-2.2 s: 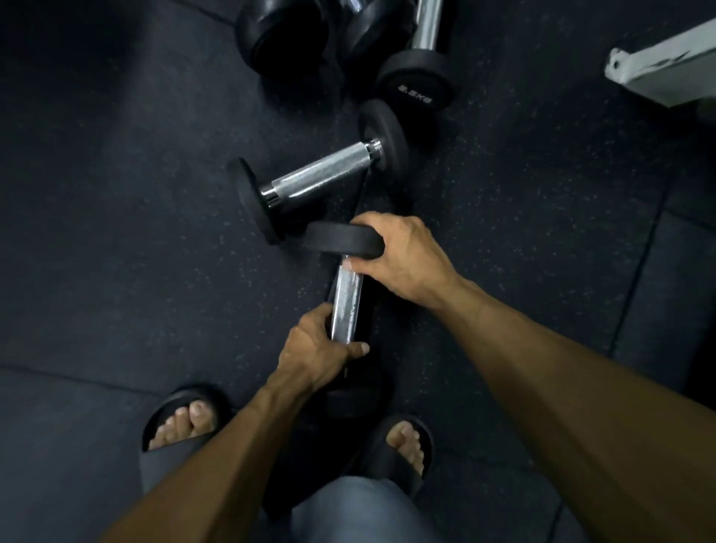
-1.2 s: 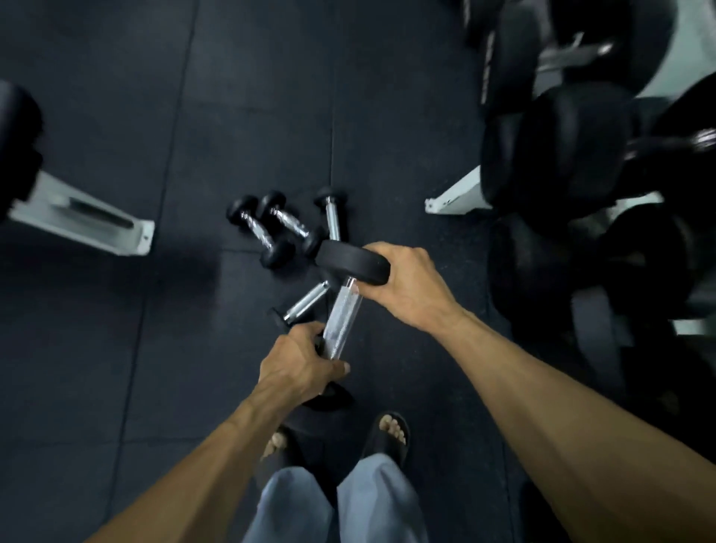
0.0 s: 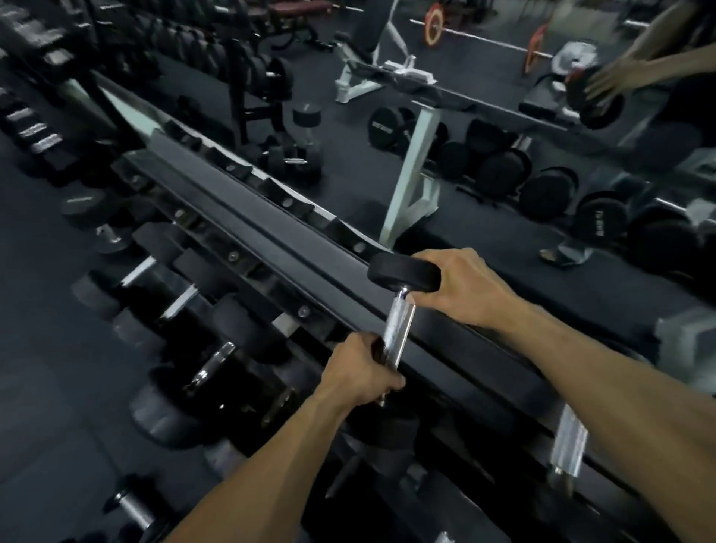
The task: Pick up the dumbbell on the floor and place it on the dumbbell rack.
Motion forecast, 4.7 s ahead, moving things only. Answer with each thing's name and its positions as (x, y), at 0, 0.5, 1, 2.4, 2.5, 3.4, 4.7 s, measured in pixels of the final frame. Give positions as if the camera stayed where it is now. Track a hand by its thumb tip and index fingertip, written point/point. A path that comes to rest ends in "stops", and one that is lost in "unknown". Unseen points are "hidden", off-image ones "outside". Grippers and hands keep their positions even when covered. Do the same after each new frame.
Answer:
black dumbbell with larger heads and straight chrome handle: (396, 334) (420, 334) (421, 337) hidden hidden hidden hidden
black dumbbell with straight chrome handle: outside outside outside outside outside outside (13, 346)
left hand: (405, 384)/(388, 364) (433, 369)/(417, 351) (384, 338)/(372, 335) outside outside outside (58, 383)/(28, 385)
right hand: (409, 299)/(403, 269) (438, 298)/(437, 277) (391, 280)/(397, 241) outside outside outside (26, 314)/(17, 294)

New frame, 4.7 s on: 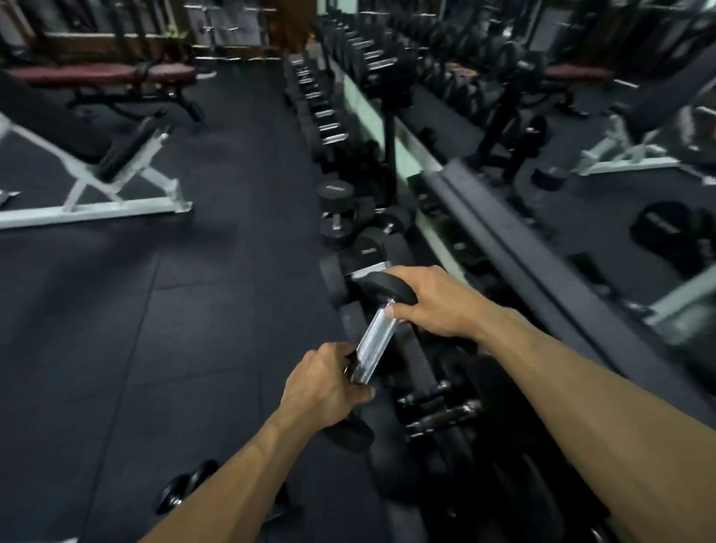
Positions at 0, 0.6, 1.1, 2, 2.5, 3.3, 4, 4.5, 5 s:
black dumbbell with straight chrome handle: (375, 345) (702, 379) (692, 407) (692, 393) stops
small black dumbbell with straight chrome handle: (265, 476) (265, 476) (265, 476) (265, 476) (265, 476) (265, 476) (267, 468) (255, 431) (260, 350)
left hand: (370, 391)/(350, 379) (672, 427)/(645, 404) (683, 452)/(656, 418) (428, 380)/(418, 361) (185, 470)/(182, 457) (255, 469)/(248, 468) (276, 462)/(266, 461) (269, 429)/(262, 428) (276, 361)/(273, 351)
right hand: (383, 314)/(377, 289) outside/(706, 322) (710, 381)/(700, 362) (461, 331)/(458, 295) (217, 407)/(219, 372) (253, 447)/(251, 427) (262, 450)/(259, 445) (253, 413)/(252, 408) (264, 328)/(264, 321)

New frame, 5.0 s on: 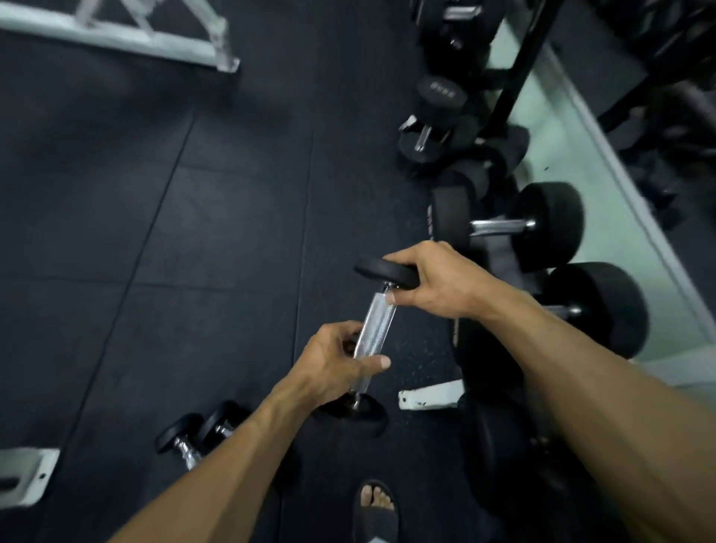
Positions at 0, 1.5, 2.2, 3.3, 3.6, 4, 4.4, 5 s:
small black dumbbell with straight chrome handle: (373, 338) outside outside stops
small black dumbbell with contoured chrome handle: (228, 431) (228, 431) (228, 431) (228, 431) (228, 431) (233, 441) (238, 435) (236, 357)
left hand: (390, 359)/(379, 335) outside outside (183, 459)/(171, 449) (228, 448)/(216, 450) (255, 440)/(236, 448) (259, 435)/(242, 433) (261, 372)/(243, 359)
right hand: (384, 299)/(383, 285) outside outside (203, 411)/(195, 371) (217, 421)/(205, 392) (223, 436)/(211, 417) (228, 421)/(220, 405) (235, 334)/(238, 314)

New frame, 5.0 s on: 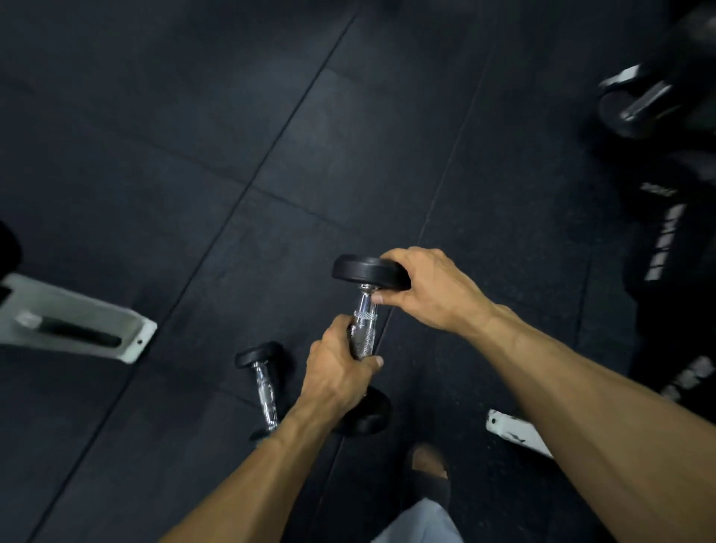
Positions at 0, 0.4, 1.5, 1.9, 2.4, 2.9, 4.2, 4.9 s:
small black dumbbell with contoured chrome handle: (364, 328) outside hidden hidden hidden hidden hidden hidden
left hand: (383, 355)/(365, 329) outside unknown
right hand: (369, 297)/(375, 271) outside unknown

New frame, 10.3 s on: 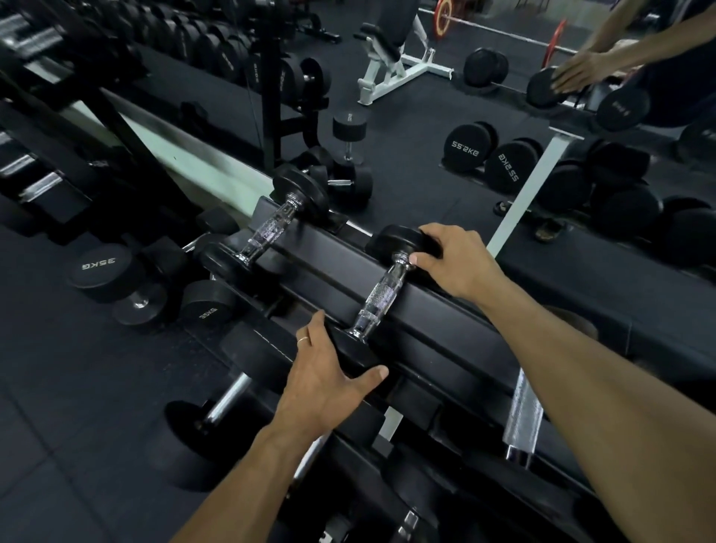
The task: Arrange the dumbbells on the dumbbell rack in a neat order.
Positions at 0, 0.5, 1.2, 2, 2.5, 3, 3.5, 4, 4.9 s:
left hand: (387, 368)/(325, 304) (391, 379)/(328, 313) (601, 508)/(493, 416) (571, 499)/(483, 402) (595, 518)/(499, 421) outside outside outside outside
right hand: (412, 255)/(412, 237) (437, 291)/(448, 259) (574, 363)/(587, 299) (565, 343)/(567, 333) (597, 381)/(600, 334) outside outside outside outside

